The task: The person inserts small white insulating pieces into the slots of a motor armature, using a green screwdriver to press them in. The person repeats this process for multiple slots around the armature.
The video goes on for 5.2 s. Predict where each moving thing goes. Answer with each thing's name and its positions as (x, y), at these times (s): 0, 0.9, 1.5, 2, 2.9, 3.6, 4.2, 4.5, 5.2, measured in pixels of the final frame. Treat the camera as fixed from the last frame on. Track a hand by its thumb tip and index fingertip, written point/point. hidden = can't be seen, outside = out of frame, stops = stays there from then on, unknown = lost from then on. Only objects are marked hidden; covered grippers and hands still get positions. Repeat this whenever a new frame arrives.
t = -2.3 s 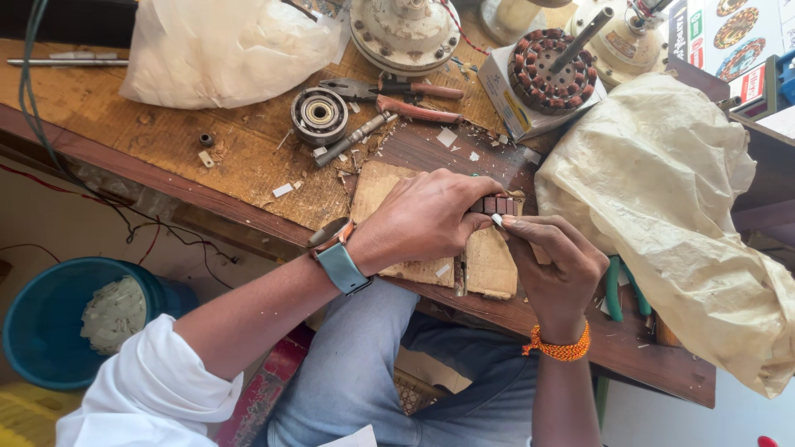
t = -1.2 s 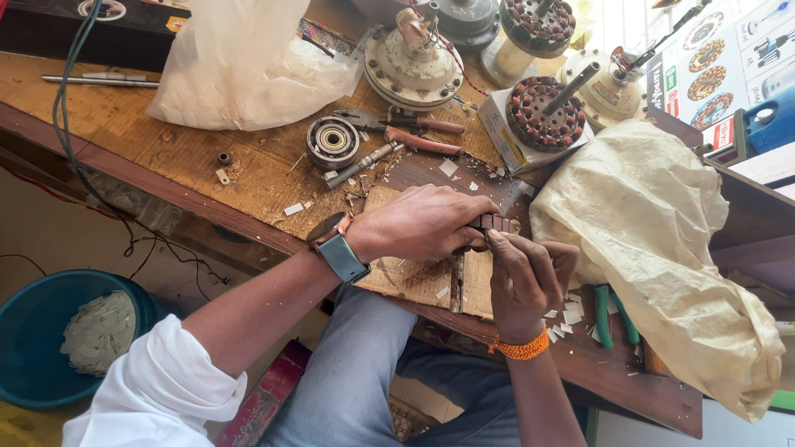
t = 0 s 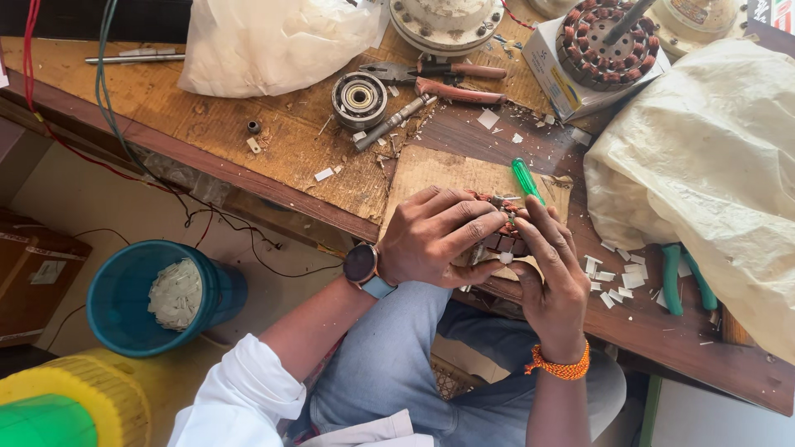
copper-wound motor armature: (491, 230) (482, 224) (495, 222) (518, 195) (503, 185) stops
small white insulating piece: (506, 257) (496, 254) (507, 234) hidden hidden hidden hidden hidden hidden
small white insulating piece: hidden hidden hidden hidden (527, 337) (465, 334) hidden hidden (484, 314)
left hand: (501, 261)/(502, 212) (495, 260)/(488, 214) (496, 245)/(491, 206) (497, 218)/(523, 186) (523, 343)/(540, 322) (461, 338)/(460, 327) (454, 331)/(448, 324) (470, 321)/(468, 312) (474, 320)/(477, 310)
right hand: (504, 257)/(520, 215) (502, 250)/(512, 212) (507, 237)/(519, 202) (648, 281)/(650, 269) (538, 336)/(532, 331) (465, 332)/(464, 323) (456, 314)/(461, 312) (477, 303)/(481, 301) (484, 303)/(495, 293)

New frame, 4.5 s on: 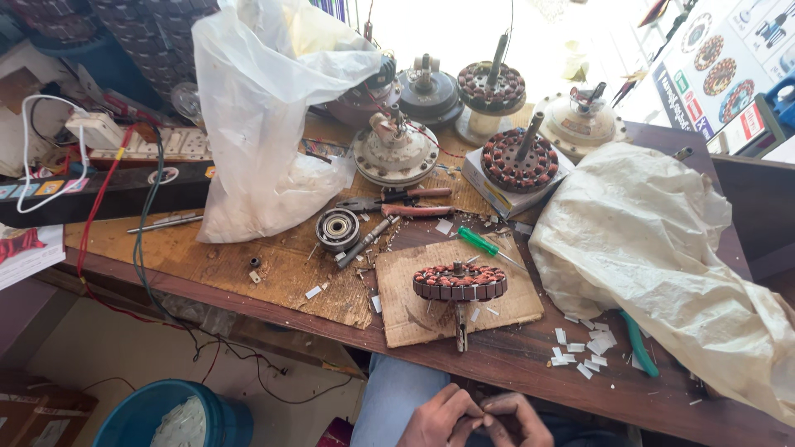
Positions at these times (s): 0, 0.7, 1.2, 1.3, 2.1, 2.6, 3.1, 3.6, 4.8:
copper-wound motor armature: (460, 283) (460, 283) (460, 283) (460, 283) (481, 286) (482, 291) (463, 278) (469, 288) (461, 287)
small white insulating piece: hidden (488, 412) (493, 418) (512, 419) (555, 408) (572, 414) (578, 414) (540, 395) (494, 306)
left hand: (476, 422)/(471, 412) (476, 418)/(477, 408) (483, 425)/(491, 412) (483, 418)/(487, 403) (467, 314)/(487, 262) (467, 304)/(484, 263) (452, 294)/(467, 248) (468, 313)/(489, 272) (463, 301)/(481, 270)
right hand: (476, 400)/(481, 397) (486, 400)/(496, 388) (492, 394)/(499, 387) (522, 400)/(518, 390) (554, 384)/(559, 381) (566, 384)/(559, 378) (571, 381)/(566, 381) (540, 387)/(548, 382) (499, 302)/(503, 300)

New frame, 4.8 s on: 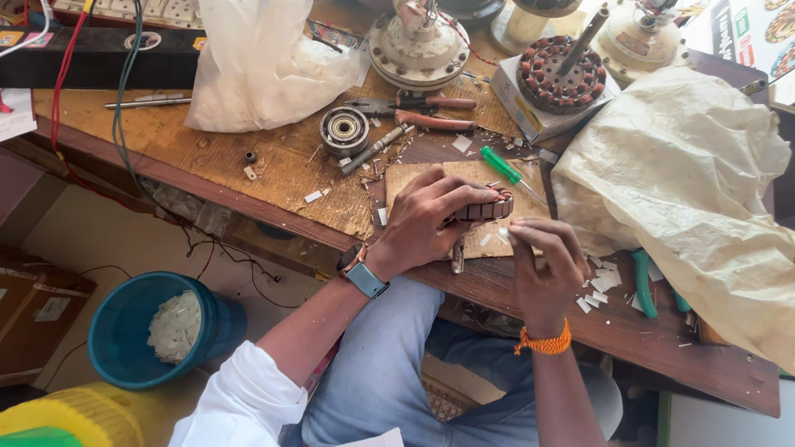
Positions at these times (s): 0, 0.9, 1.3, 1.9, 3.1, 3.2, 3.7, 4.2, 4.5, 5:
copper-wound motor armature: (475, 206) (482, 209) (488, 212) (495, 210) (500, 208) (504, 207) (491, 193) (487, 187) (483, 189) (490, 197)
small white insulating piece: (504, 232) (494, 228) (498, 228) (501, 223) (501, 222) (501, 221) (492, 206) (488, 203) (483, 205) (484, 213)
left hand: (472, 223)/(499, 192) (488, 236)/(503, 190) (496, 236)/(504, 194) (500, 230)/(508, 189) (493, 226)/(495, 201) (491, 219)/(496, 200) (486, 215)/(491, 179) (477, 211)/(484, 176) (468, 210)/(480, 178) (470, 218)/(485, 184)
right hand: (509, 229)/(516, 227) (500, 233)/(506, 227) (508, 232)/(510, 226) (505, 232)/(505, 224) (508, 232)/(504, 225) (507, 232)/(502, 223) (506, 224)/(496, 209) (501, 219)/(491, 203) (495, 223)/(485, 207) (494, 225)/(486, 212)

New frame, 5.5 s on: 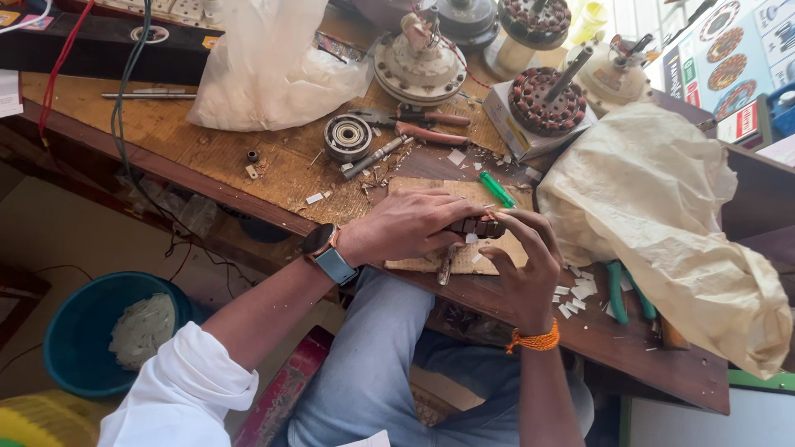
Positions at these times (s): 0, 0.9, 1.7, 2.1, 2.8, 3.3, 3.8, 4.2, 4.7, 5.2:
copper-wound motor armature: (470, 225) (460, 225) (452, 233) (455, 233) (452, 233) (462, 233) (458, 232) (473, 227) (473, 228) (452, 230)
small white insulating piece: (471, 238) (471, 238) (462, 246) (465, 248) (464, 249) (468, 251) (458, 254) (483, 250) (486, 250) (460, 252)
left hand: (458, 245)/(480, 206) (462, 258)/(471, 204) (455, 255)/(462, 212) (456, 255)/(468, 213) (461, 258)/(470, 216) (474, 261)/(484, 225) (443, 262)/(470, 207) (457, 255)/(481, 205) (466, 252)/(495, 207) (454, 257)/(456, 202)
right hand: (477, 245)/(501, 212) (473, 250)/(479, 204) (468, 249)/(475, 219) (468, 250)/(477, 219) (471, 249)/(479, 222) (482, 244)/(489, 219) (486, 271)/(498, 262) (475, 258)/(489, 252) (487, 256)/(493, 252) (468, 255)/(482, 213)

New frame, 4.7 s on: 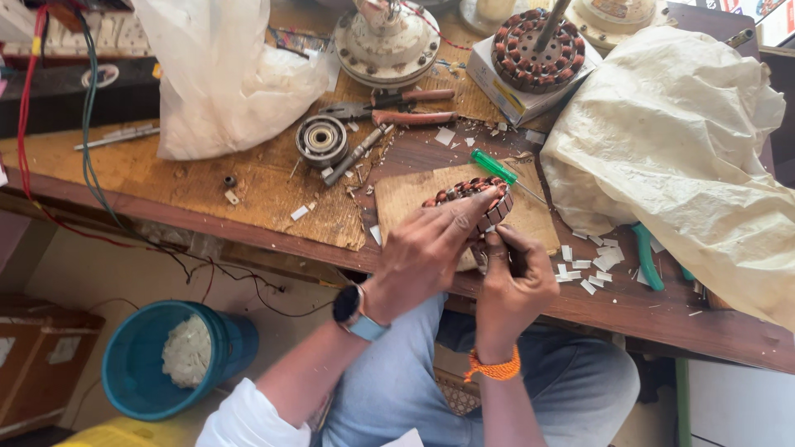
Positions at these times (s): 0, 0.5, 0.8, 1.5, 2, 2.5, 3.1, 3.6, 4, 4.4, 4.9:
copper-wound motor armature: (472, 209) (447, 216) (445, 222) (454, 205) (454, 209) (457, 212) (458, 214) (471, 216) (472, 217) (480, 216) (467, 213)
small white insulating piece: (489, 230) (458, 240) (457, 242) (460, 225) (460, 232) (460, 234) (472, 229) (483, 225) hidden hidden hidden
left hand: (468, 236)/(488, 185) (453, 246)/(445, 186) (449, 249)/(450, 215) (455, 237)/(449, 183) (457, 241)/(449, 196) (467, 243)/(467, 201) (470, 233)/(470, 203) (472, 241)/(471, 196) (484, 239)/(469, 208) (487, 239)/(482, 202) (453, 236)/(467, 200)
right hand: (493, 235)/(499, 229) (469, 239)/(476, 192) (471, 245)/(456, 197) (472, 231)/(470, 183) (470, 235)/(472, 193) (481, 225)/(477, 190) (486, 223)/(476, 194) (503, 229)/(494, 199) (508, 243)/(501, 201) (509, 242)/(504, 205) (644, 280)/(641, 265)

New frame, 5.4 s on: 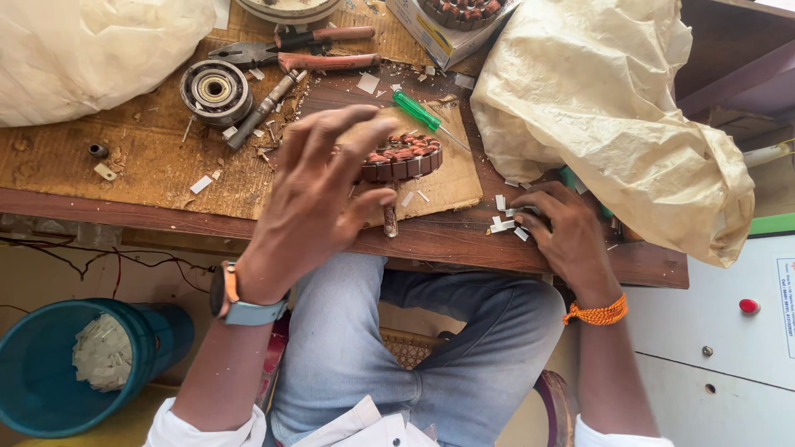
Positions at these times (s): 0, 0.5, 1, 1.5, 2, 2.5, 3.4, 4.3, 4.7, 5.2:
copper-wound motor armature: (391, 159) (391, 159) (391, 159) (391, 159) (391, 159) (391, 159) (391, 159) (410, 158) (415, 156) (417, 152)
small white insulating piece: hidden (502, 251) (442, 294) (421, 291) (417, 304) (434, 272) (467, 228) (441, 176) (435, 179) (431, 173)
left hand: (403, 193)/(394, 115) (420, 282)/(428, 250) (431, 301)/(436, 286) (411, 296)/(403, 286) (408, 302)/(400, 299) (427, 286)/(429, 266) (381, 208)/(382, 165) (424, 184)/(433, 128) (421, 184)/(422, 143) (424, 183)/(421, 139)
right hand: (516, 215)/(518, 201) (509, 247)/(508, 236) (450, 282)/(443, 281) (427, 296)/(426, 285) (420, 298)/(422, 293) (449, 269)/(458, 253) (467, 229)/(474, 220) (449, 174)/(453, 174) (442, 175)/(447, 177) (441, 182)/(436, 174)

